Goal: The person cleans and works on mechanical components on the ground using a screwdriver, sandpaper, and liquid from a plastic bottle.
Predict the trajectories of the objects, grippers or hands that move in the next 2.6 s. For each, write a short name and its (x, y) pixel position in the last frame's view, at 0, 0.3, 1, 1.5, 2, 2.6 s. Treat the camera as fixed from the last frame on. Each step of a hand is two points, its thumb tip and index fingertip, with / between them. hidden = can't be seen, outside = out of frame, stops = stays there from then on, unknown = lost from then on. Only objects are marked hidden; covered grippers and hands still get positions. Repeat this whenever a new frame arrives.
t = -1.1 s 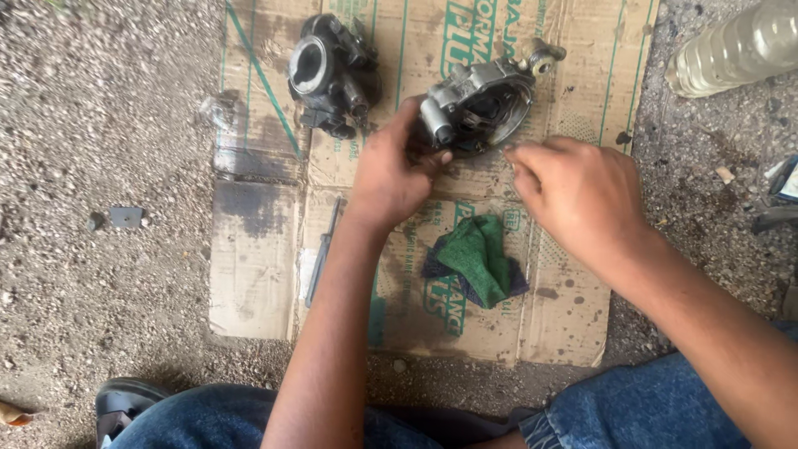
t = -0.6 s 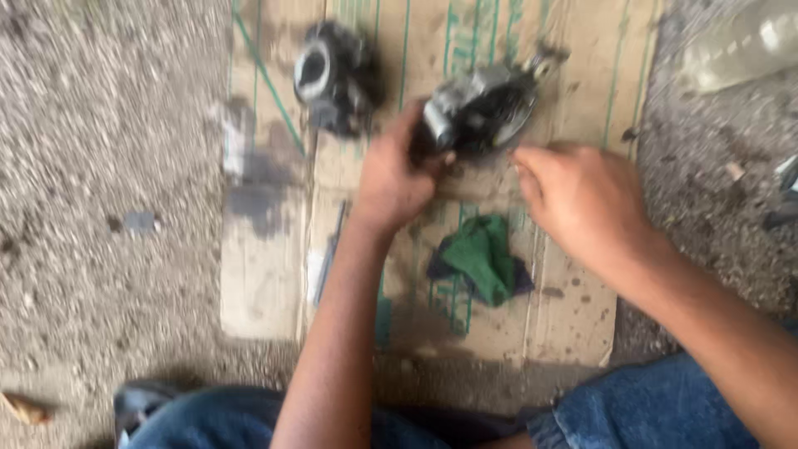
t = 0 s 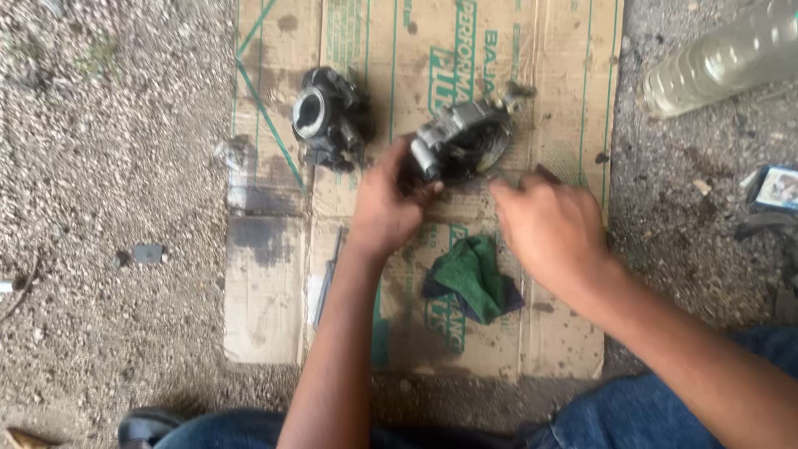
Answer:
right hand: (522, 186)/(511, 193) (519, 184)/(509, 188) (505, 181)/(514, 179) (513, 186)/(517, 187) (513, 186)/(522, 185) (509, 186)/(509, 177)

